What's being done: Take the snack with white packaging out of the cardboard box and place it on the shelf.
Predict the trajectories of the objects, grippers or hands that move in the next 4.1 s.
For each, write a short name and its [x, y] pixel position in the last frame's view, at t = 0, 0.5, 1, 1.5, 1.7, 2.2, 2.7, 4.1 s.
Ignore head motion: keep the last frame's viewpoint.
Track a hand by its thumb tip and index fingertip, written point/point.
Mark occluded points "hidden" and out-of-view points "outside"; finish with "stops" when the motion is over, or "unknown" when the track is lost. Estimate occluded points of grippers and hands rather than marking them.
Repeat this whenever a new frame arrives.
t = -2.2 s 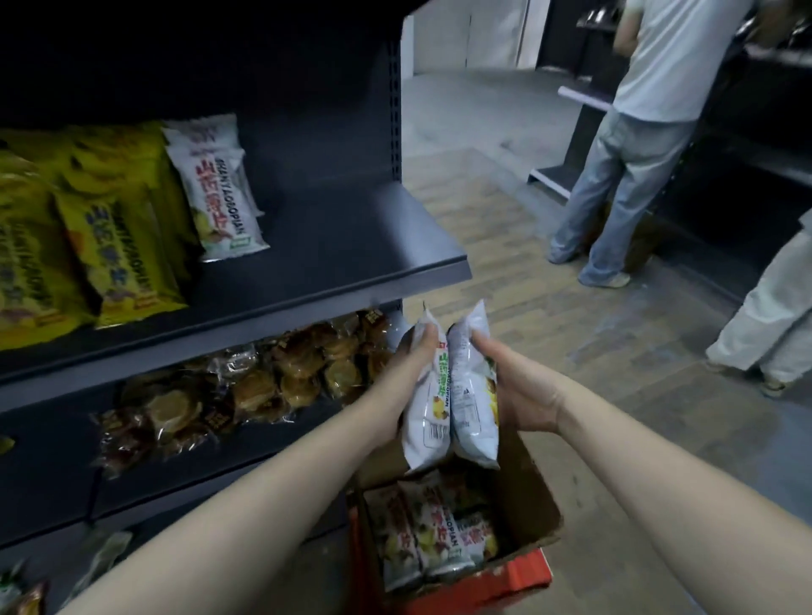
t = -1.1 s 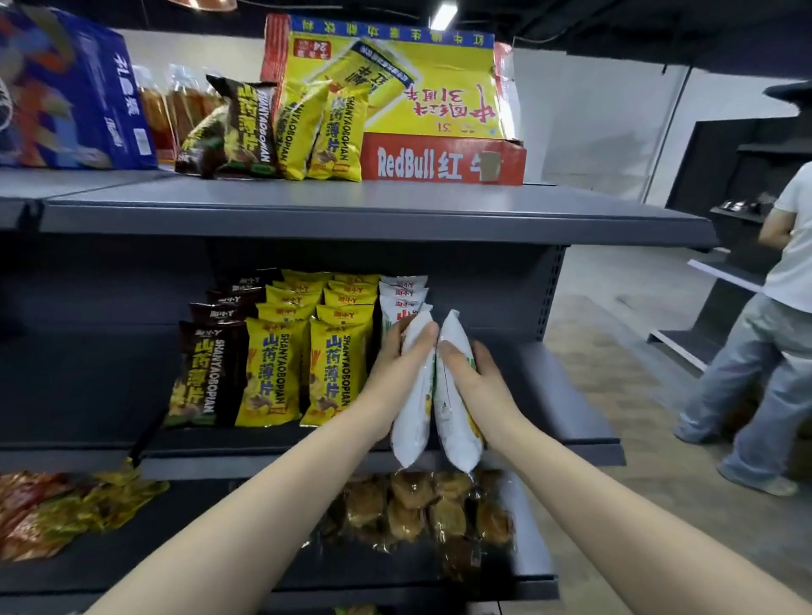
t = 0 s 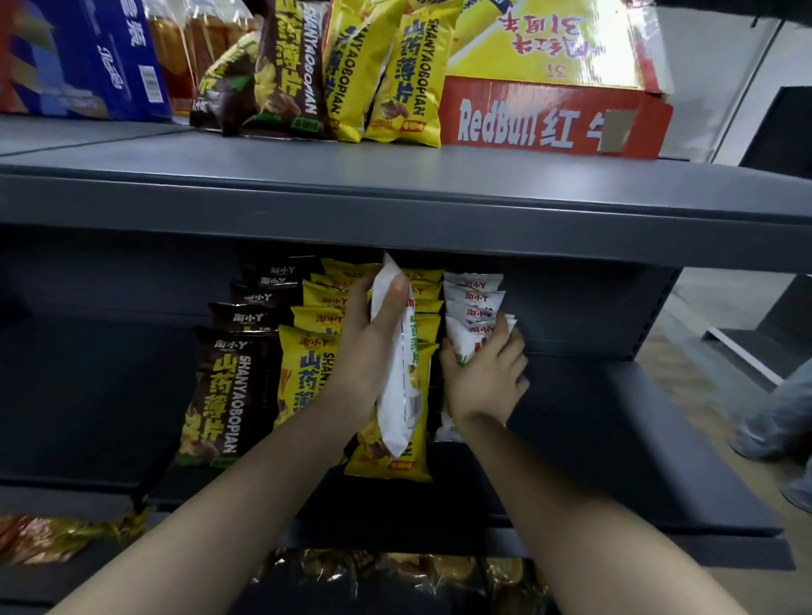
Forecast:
white snack bag: [472, 372] [472, 380] [496, 341] stops
white snack bag: [397, 359] [403, 366] [469, 397] [495, 410] [483, 402] [478, 396] [481, 404] [485, 407]
left hand: [402, 273]/[385, 263] [414, 281]/[396, 273] [498, 331]/[453, 294] [536, 371]/[465, 326] [515, 398]/[447, 328] [502, 404]/[438, 322] [473, 425]/[452, 359] [561, 612]/[549, 577]
right hand: [447, 343]/[502, 319] [444, 379]/[509, 333] [503, 384]/[514, 348] [490, 436]/[505, 414] [485, 435]/[497, 407] [461, 463]/[497, 365] [476, 452]/[509, 356] outside/[609, 554]

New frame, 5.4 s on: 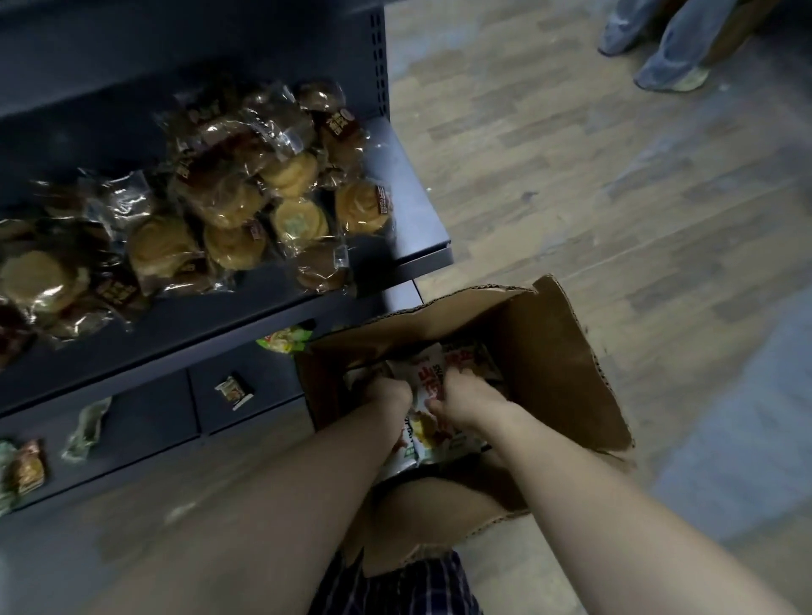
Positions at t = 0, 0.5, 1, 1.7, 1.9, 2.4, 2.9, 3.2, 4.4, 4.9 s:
white snack bag: [438, 403] [436, 394] [448, 409] [612, 366] [743, 49] hidden hidden outside outside outside
white snack bag: hidden hidden [400, 393] [441, 307] [454, 38] hidden hidden hidden hidden outside
right hand: [426, 399]/[445, 376] [406, 394]/[440, 352] [431, 387]/[425, 380] [613, 284]/[512, 253] unknown

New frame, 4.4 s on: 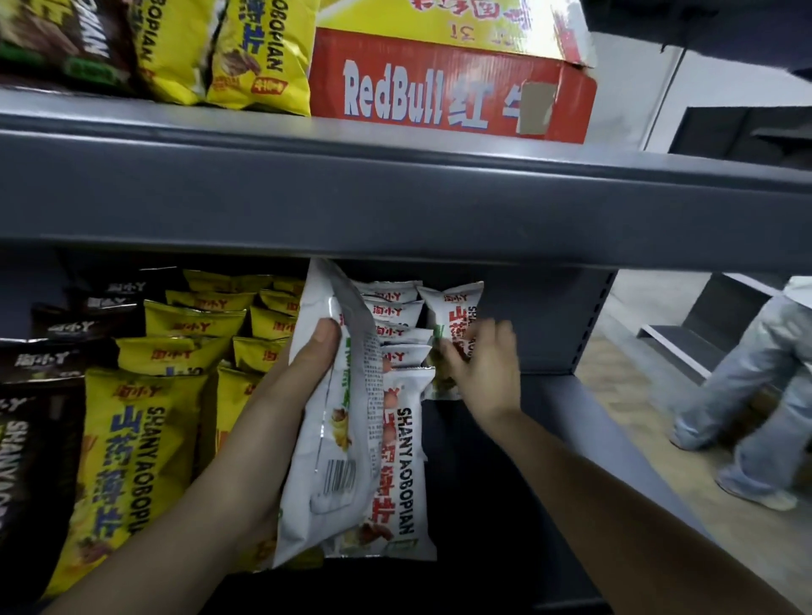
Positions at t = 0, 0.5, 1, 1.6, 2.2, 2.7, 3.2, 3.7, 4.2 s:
white snack bag: [452, 337] [451, 334] [454, 317] [456, 298] stops
white snack bag: hidden [334, 415] [468, 419] [513, 428] [458, 369] [459, 362] [457, 353] [460, 367] [460, 367]
right hand: [438, 345]/[466, 340] [443, 389]/[453, 357] [492, 380]/[474, 386] [526, 413]/[505, 407] [481, 376]/[465, 365] [458, 433]/[457, 338] [440, 441]/[444, 351] [505, 465]/[520, 432] outside

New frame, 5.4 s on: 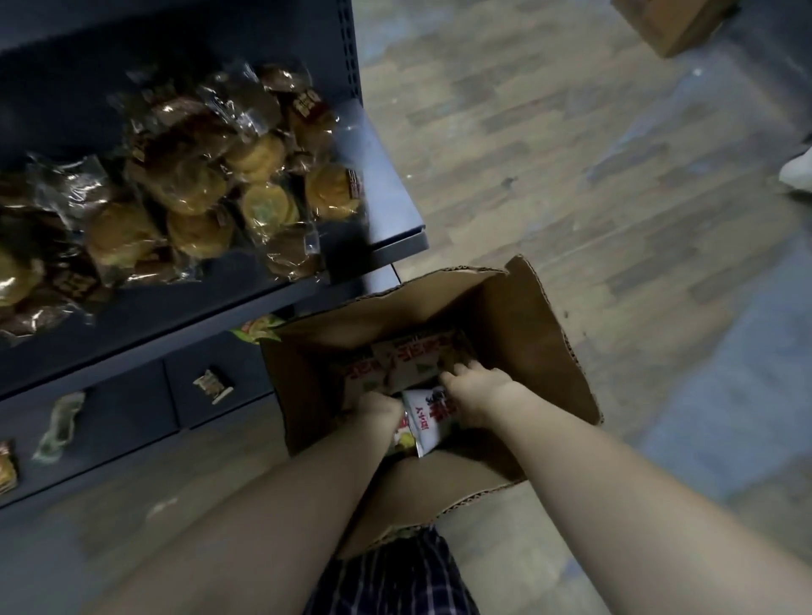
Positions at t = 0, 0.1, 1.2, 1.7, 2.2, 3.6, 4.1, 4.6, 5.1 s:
white snack bag: [435, 415] [433, 416] [455, 357] [532, 332] hidden hidden hidden hidden outside
white snack bag: hidden [392, 428] [399, 402] [445, 365] hidden hidden hidden hidden hidden
right hand: [460, 412]/[440, 368] [455, 416]/[431, 372] [458, 377]/[451, 362] [519, 212]/[448, 286] unknown

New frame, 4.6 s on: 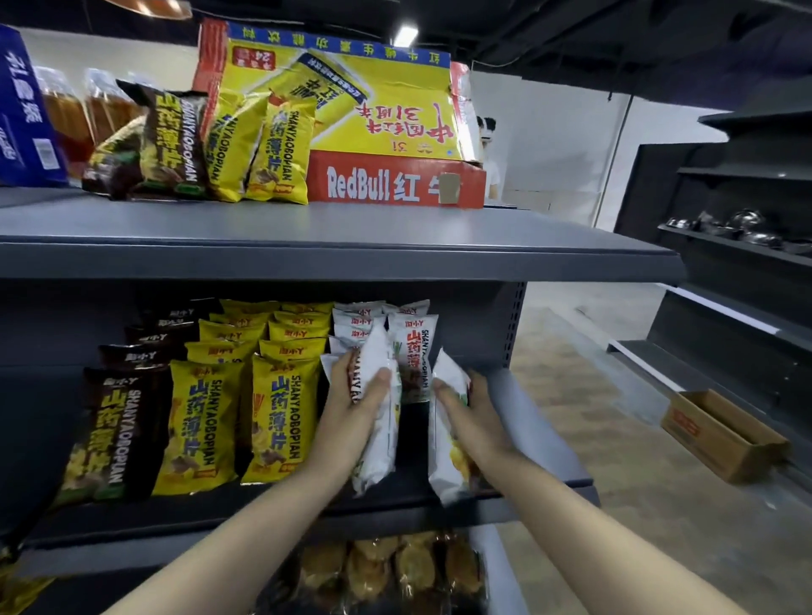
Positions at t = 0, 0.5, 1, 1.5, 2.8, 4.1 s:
white snack bag: [449, 425] [412, 367] [408, 370] [409, 369] [411, 335] [411, 335]
white snack bag: [377, 406] [300, 375] [307, 365] [338, 379] [423, 371] [427, 396]
left hand: [386, 365]/[367, 341] [315, 342]/[295, 315] [319, 333]/[302, 308] [356, 351]/[332, 317] [451, 392]/[420, 340] [463, 459]/[455, 451]
right hand: [433, 376]/[457, 359] [393, 343]/[424, 321] [391, 353]/[430, 321] [390, 404]/[404, 346] [412, 423]/[431, 403] [478, 466]/[491, 464]

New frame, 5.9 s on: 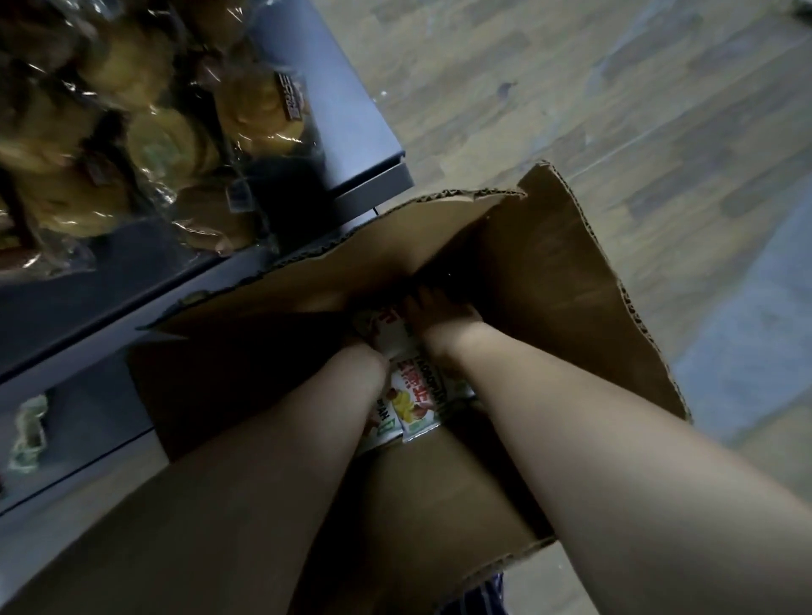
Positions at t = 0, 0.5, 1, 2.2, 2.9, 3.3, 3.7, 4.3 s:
white snack bag: hidden [420, 338] [502, 373] hidden hidden hidden hidden hidden

